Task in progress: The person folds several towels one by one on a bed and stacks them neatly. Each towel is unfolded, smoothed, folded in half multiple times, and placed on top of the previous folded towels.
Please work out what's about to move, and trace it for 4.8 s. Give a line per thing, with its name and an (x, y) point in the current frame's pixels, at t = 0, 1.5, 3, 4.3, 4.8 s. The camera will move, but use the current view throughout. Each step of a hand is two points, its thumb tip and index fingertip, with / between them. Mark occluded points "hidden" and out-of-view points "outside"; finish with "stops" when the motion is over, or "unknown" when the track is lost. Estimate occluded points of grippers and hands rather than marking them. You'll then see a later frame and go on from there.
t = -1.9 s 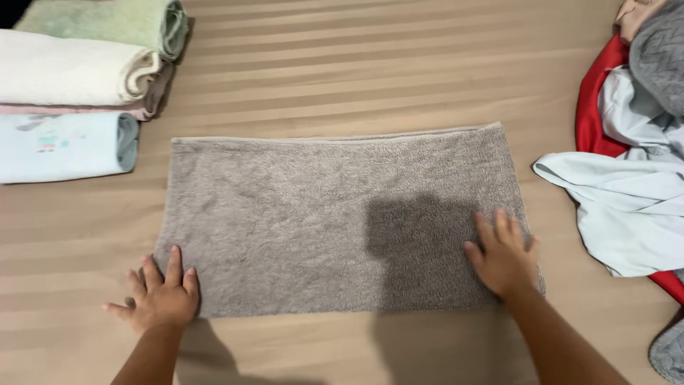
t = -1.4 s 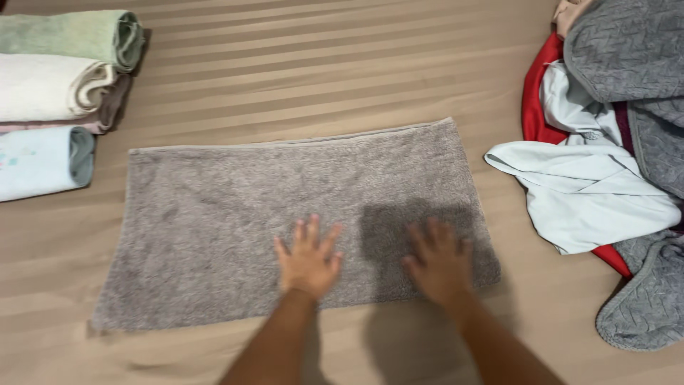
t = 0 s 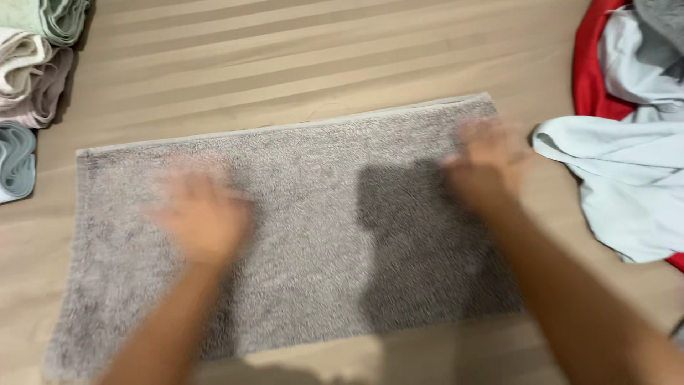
taupe terry towel: (294, 235) (310, 228) (324, 263) (316, 273) (306, 264)
left hand: (237, 199)/(218, 168) (469, 179)/(481, 141) (481, 222)/(443, 156) (382, 247)/(369, 202) (352, 254)/(328, 227)
right hand: (443, 159)/(461, 128) (501, 294)/(510, 275) (484, 313)/(485, 290) (418, 256)/(408, 242) (400, 215)/(369, 219)

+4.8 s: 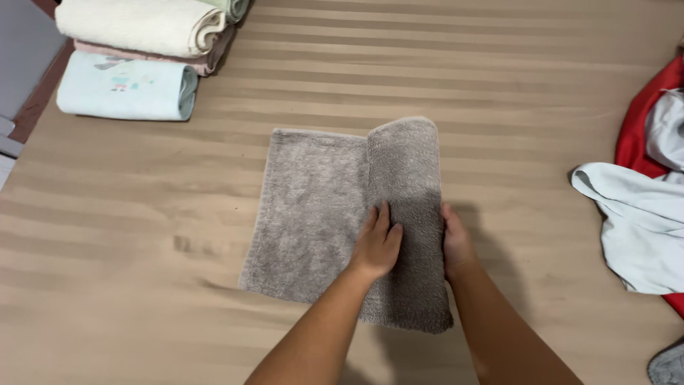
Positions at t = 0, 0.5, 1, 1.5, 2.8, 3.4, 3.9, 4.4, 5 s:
taupe terry towel: (363, 219) (332, 211) (308, 211) (293, 210) outside hidden hidden hidden hidden
left hand: (400, 222)/(381, 201) (332, 202)/(328, 196) (300, 220)/(291, 196) (283, 208)/(253, 186) outside unknown
right hand: (446, 201)/(416, 202) (365, 188)/(352, 170) (343, 215)/(359, 182) (324, 215)/(346, 181) outside unknown

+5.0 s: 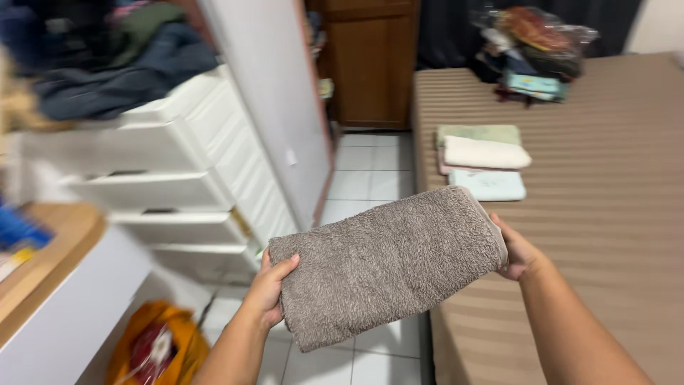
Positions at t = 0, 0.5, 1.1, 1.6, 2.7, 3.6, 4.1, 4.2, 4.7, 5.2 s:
taupe terry towel: (385, 265) (414, 198) (451, 141) (465, 140) stops
left hand: (296, 259)/(287, 244) (352, 178)/(345, 173) (408, 121)/(401, 124) (430, 127)/(422, 131) (448, 148)/(449, 140) (402, 149)/(408, 125) (415, 196)/(429, 169) (430, 211)/(446, 183) outside outside
right hand: (494, 211)/(467, 223) (487, 184)/(487, 193) (518, 139)/(520, 146) (512, 141)/(514, 147) (474, 151)/(483, 140) (449, 166)/(478, 151) (468, 236)/(509, 224) (492, 265)/(538, 257) outside unknown

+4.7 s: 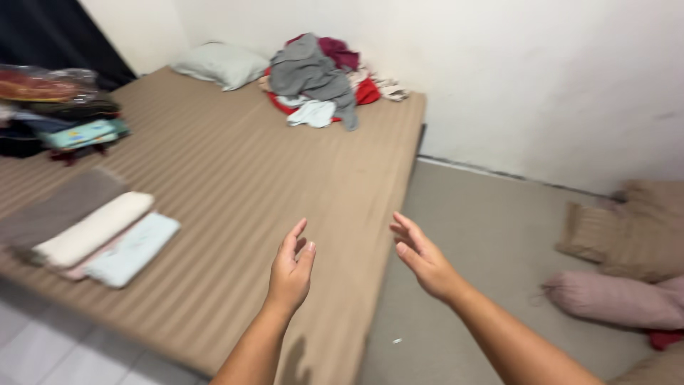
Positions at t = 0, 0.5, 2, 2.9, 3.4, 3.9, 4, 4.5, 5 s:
gray textured towel: (310, 77) (310, 77) (310, 77) (310, 77) (316, 74) (355, 70) (365, 72) (385, 81) (379, 81)
left hand: (311, 245)/(303, 220) (419, 185)/(415, 171) (380, 57)/(374, 53) (332, 64)/(325, 64) (330, 90)/(324, 92) (352, 75)/(338, 66) (357, 78)/(346, 76) (366, 90)/(358, 87) (352, 76)/(350, 76)
right hand: (398, 246)/(395, 215) (515, 194)/(502, 175) (418, 52)/(409, 51) (326, 70)/(323, 68) (314, 81)/(313, 78) (352, 77)/(343, 80) (361, 75)/(350, 78) (366, 75)/(362, 75) (358, 77)/(355, 76)

